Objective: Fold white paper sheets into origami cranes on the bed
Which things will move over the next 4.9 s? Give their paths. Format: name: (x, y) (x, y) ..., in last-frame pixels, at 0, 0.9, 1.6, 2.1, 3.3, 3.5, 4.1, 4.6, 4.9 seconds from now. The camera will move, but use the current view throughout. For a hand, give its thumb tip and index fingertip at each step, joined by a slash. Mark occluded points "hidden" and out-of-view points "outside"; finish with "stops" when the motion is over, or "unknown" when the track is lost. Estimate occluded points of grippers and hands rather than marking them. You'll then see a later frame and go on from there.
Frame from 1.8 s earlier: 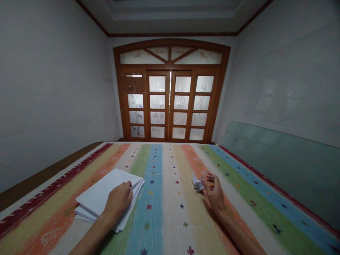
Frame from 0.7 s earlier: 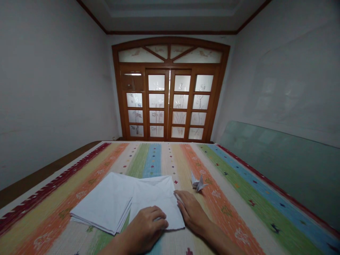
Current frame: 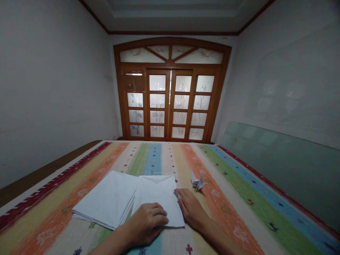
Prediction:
white paper sheet: (157, 198) (163, 208) (167, 211) (166, 212) (166, 212) (166, 212) (164, 209) stops
stack of white paper: (107, 198) (107, 198) (107, 198) (107, 198) (107, 198) (107, 198) (112, 196) (115, 195) (125, 193)
left hand: (163, 225)/(170, 226) (162, 228)/(163, 199) (166, 219)/(163, 193) (156, 206)/(153, 187) (154, 229)/(160, 200) (155, 234)/(161, 203) unknown
right hand: (180, 199)/(174, 194) (178, 212)/(170, 203) (171, 211)/(170, 193) (177, 203)/(179, 188) (179, 207)/(177, 194) (180, 208)/(176, 197) outside/(163, 223) outside/(163, 219) outside/(162, 216)

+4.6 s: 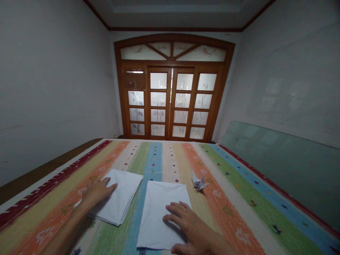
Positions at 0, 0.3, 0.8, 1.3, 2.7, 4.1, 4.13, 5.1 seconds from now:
white paper sheet: (164, 210) (165, 209) (169, 205) (179, 202) (171, 211) (167, 200) stops
stack of white paper: (114, 195) (124, 193) (142, 186) (157, 185) (166, 177) stops
left hand: (115, 182)/(109, 180) (121, 184)/(116, 181) (134, 186)/(133, 179) (146, 212)/(148, 187) (147, 216)/(162, 212) (147, 207)/(146, 183) (146, 208)/(146, 183) (152, 205)/(150, 191)
right hand: outside/(163, 221) outside/(163, 218) (176, 248)/(165, 215) (177, 247)/(167, 212) (183, 214)/(172, 208) (188, 202)/(185, 184) (188, 202)/(183, 186) (190, 207)/(181, 206)

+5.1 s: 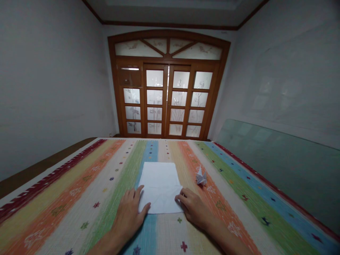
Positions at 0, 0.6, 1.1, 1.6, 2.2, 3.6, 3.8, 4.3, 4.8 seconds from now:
white paper sheet: (160, 199) (162, 197) (164, 200) (166, 207) (172, 217) (172, 215) (169, 209) (168, 206) (165, 203)
left hand: (146, 203)/(145, 190) (145, 208)/(150, 194) (146, 211)/(156, 193) (147, 208)/(153, 194) (150, 212)/(156, 203) (151, 206)/(153, 193) (149, 198)/(147, 186) (152, 205)/(153, 197) (150, 202)/(144, 183)
right hand: (184, 203)/(176, 203) (177, 211)/(167, 205) (174, 214)/(166, 205) (176, 204)/(171, 197) (177, 205)/(173, 200) (176, 201)/(173, 199) (176, 204)/(173, 192) (176, 204)/(173, 193) (177, 199)/(174, 192)

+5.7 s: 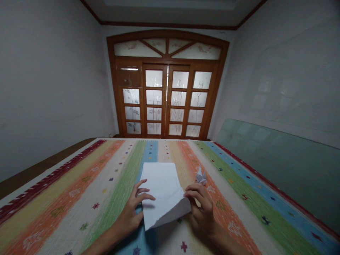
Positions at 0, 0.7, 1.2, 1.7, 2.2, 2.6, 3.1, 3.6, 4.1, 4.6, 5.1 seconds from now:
white paper sheet: (164, 201) (171, 213) (164, 204) (162, 200) (160, 204) (161, 202) (160, 204) (159, 204) (159, 204) (161, 204) (164, 214)
left hand: (147, 207)/(153, 204) (145, 210)/(153, 215) (145, 220)/(156, 215) (146, 203)/(150, 195) (142, 207)/(148, 193) (160, 236)/(168, 208) (156, 227)/(161, 201) (146, 204)/(149, 188) (147, 204)/(149, 191) (147, 210)/(154, 189) (149, 210)/(155, 195)
right hand: (189, 194)/(185, 197) (184, 205)/(185, 200) (179, 210)/(174, 205) (179, 199)/(182, 208) (181, 202)/(177, 183) (167, 228)/(159, 203) (165, 223)/(166, 197) (172, 212)/(166, 196) (173, 217)/(161, 208) (172, 216)/(161, 208) (173, 209)/(166, 202)

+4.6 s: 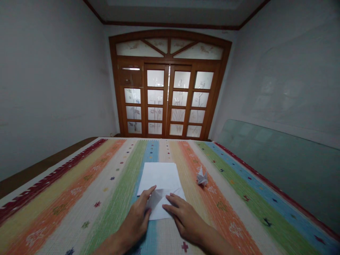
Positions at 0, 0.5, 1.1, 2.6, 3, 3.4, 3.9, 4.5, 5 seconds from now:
white paper sheet: (162, 204) (166, 213) (172, 224) (175, 232) (175, 232) (172, 233) (173, 231) stops
left hand: (148, 209)/(156, 189) (150, 210)/(156, 195) (147, 213)/(152, 209) (147, 218)/(151, 217) unknown
right hand: (174, 216)/(162, 207) (174, 209)/(168, 202) (176, 211)/(173, 213) (175, 221)/(161, 221) (183, 229)/(162, 219) (174, 227)/(162, 215) (176, 212)/(171, 215) (179, 210)/(177, 215) (175, 215)/(176, 212)

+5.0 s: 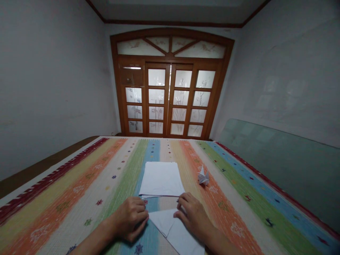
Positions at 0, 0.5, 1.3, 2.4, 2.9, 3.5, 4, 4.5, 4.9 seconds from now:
white paper sheet: (176, 229) (176, 227) (167, 200) (166, 213) (166, 207) stops
left hand: (147, 220)/(144, 227) (155, 217)/(159, 207) (144, 195)/(146, 198) (154, 231)/(159, 223) (155, 218)/(158, 221) (157, 213)/(156, 216) (156, 212)/(155, 215) (154, 211)/(156, 211) (157, 215)/(168, 211)
right hand: (176, 214)/(177, 211) (177, 211)/(178, 209) (183, 201)/(180, 202) (180, 239)/(170, 230) (182, 222)/(182, 225) (180, 215)/(177, 206) (181, 214)/(177, 215) (184, 217)/(180, 215) (180, 224)/(180, 213)

